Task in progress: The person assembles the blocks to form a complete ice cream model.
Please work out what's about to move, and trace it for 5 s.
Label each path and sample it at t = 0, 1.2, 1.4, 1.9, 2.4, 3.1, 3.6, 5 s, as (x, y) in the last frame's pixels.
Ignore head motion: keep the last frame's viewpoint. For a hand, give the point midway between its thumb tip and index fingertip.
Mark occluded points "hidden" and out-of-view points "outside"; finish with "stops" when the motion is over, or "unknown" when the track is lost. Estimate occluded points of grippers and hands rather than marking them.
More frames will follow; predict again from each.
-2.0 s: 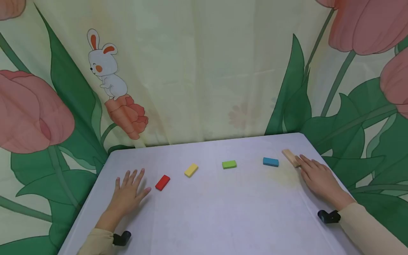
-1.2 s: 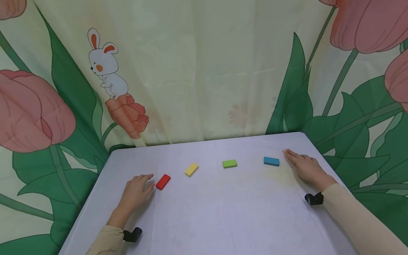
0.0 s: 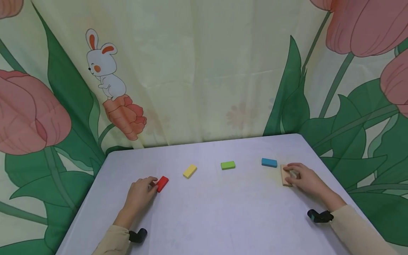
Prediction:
long plain wooden block: (287, 175) (258, 192) (253, 195) (242, 201) (234, 203) (231, 205) stops
red block: (161, 184) (170, 185) (172, 185) (180, 184) (192, 181) (204, 181) (214, 180) (221, 181)
left hand: (158, 185) (165, 188) (167, 188) (178, 187) (190, 183) (201, 183) (211, 182) (213, 181)
right hand: (288, 174) (260, 191) (254, 194) (243, 200) (235, 202) (231, 204) (230, 204) (234, 181)

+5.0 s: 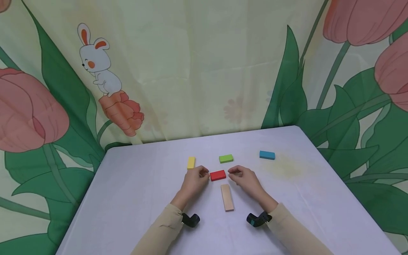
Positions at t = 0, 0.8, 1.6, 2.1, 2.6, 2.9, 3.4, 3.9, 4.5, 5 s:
left hand: (211, 175) (214, 176) (216, 178) (217, 180) (218, 181) (217, 181) (218, 181) (213, 178) (193, 161) (190, 164)

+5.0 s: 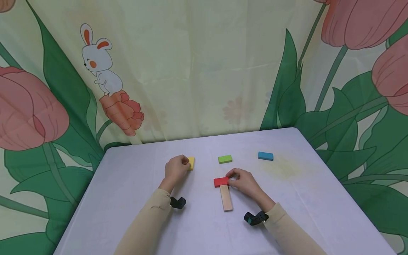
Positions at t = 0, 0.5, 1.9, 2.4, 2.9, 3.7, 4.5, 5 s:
yellow block: (191, 163) (191, 164) (203, 167) (209, 169) (214, 168) (215, 168) (219, 169) (220, 171)
left hand: (190, 164) (190, 165) (201, 167) (206, 168) (211, 168) (209, 170) (214, 172) (214, 174)
right hand: (230, 180) (230, 180) (230, 180) (229, 180) (230, 180) (229, 172) stops

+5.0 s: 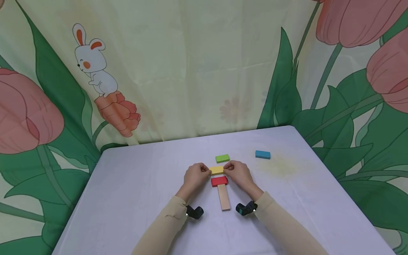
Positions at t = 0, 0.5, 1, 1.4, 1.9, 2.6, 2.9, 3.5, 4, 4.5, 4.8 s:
left hand: (211, 173) (211, 176) (211, 177) (212, 178) (212, 179) (222, 186) (226, 193) stops
right hand: (226, 171) (227, 172) (227, 172) (227, 173) (228, 174) (228, 174) (228, 174) (229, 173) (232, 164) (232, 157) (231, 156)

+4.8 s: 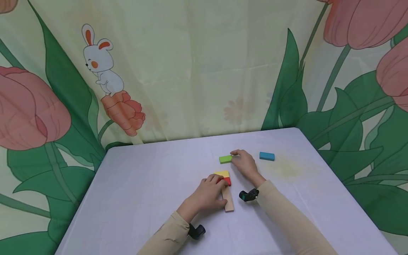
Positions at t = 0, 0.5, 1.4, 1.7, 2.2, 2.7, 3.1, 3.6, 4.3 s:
green block: (226, 159) (225, 159) (222, 163) (221, 164) (221, 166) stops
left hand: (229, 194) (229, 194) (229, 194) (229, 194) (229, 194) (230, 195) (218, 170) (213, 169) (214, 172)
right hand: (235, 157) (234, 158) (231, 162) (230, 164) stops

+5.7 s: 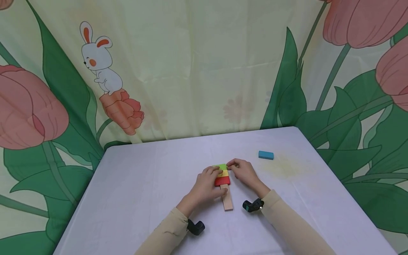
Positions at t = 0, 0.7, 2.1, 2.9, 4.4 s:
blue block: (266, 154) (266, 154) hidden (266, 155) (251, 154)
left hand: (227, 181) (229, 189) stops
right hand: (231, 166) (233, 166) (257, 155) (274, 156) (258, 156)

